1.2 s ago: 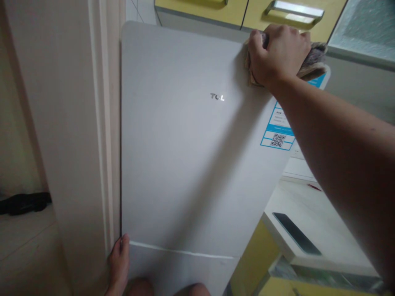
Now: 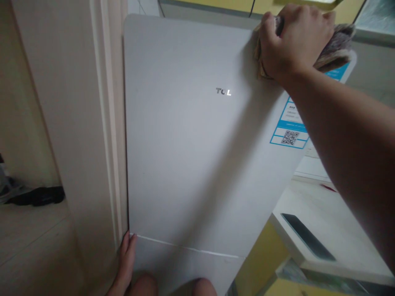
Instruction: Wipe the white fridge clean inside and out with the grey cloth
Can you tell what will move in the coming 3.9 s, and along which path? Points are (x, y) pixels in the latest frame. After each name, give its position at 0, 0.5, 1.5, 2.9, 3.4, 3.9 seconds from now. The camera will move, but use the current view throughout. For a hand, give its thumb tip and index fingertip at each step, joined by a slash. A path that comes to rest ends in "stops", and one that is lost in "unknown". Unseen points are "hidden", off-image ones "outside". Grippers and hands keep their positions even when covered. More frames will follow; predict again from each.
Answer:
grey cloth: (312, 48) (312, 47) (313, 46) (297, 54) (217, 114) (181, 129)
left hand: (133, 234)/(131, 229) (135, 231)/(134, 230) (131, 234)/(131, 229) (139, 227)/(134, 227) (129, 233)/(133, 227) unknown
right hand: (270, 13)/(276, 28) (271, 13)/(275, 28) (271, 13)/(277, 26) (236, 61)/(275, 15) (196, 146)/(195, 128) (165, 150)/(158, 133)

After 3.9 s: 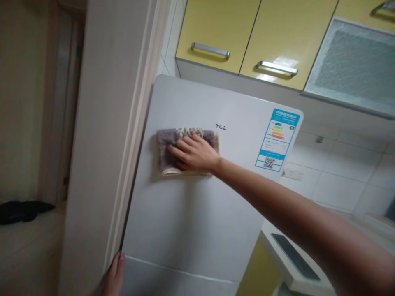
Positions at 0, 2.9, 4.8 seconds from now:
grey cloth: (187, 150) (169, 128) (146, 239)
right hand: (173, 167)/(168, 153) (277, 104)/(278, 107) (238, 180)/(260, 163)

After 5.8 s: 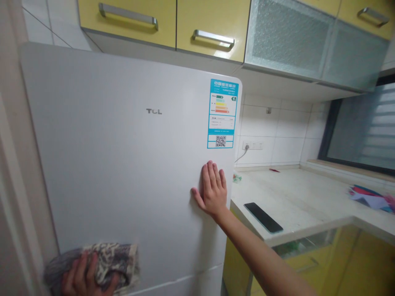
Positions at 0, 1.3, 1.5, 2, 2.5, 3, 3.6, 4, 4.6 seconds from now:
grey cloth: (96, 266) (204, 213) (189, 235) (107, 286) (141, 189) (214, 212) (173, 249) (135, 264) (178, 166)
left hand: (114, 265)/(100, 254) (217, 233)/(226, 208) (203, 255)/(212, 230) outside/(132, 286) (156, 196)/(157, 171) (219, 227)/(236, 213) (173, 271)/(188, 261) (138, 289)/(151, 275) (193, 195)/(203, 168)
right hand: (194, 188)/(206, 166) (207, 272)/(195, 255) (212, 281)/(204, 270) (190, 246)/(189, 245) (189, 252)/(184, 242) (194, 261)/(190, 249) (182, 271)/(178, 266) outside/(131, 268) (173, 192)/(182, 160)

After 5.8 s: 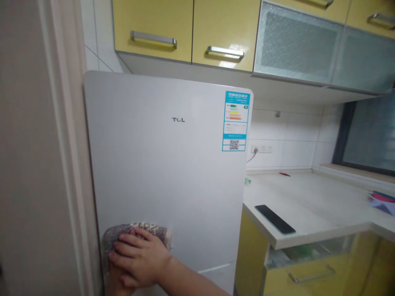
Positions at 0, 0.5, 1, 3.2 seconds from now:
grey cloth: (136, 245) (121, 222) (177, 145) (198, 221)
left hand: (138, 252)/(138, 232) (120, 229)/(118, 213) (187, 147)/(189, 128) (224, 240)/(233, 223)
right hand: (117, 284)/(111, 256) (97, 249)/(93, 228) (166, 147)/(164, 127) (208, 231)/(196, 212)

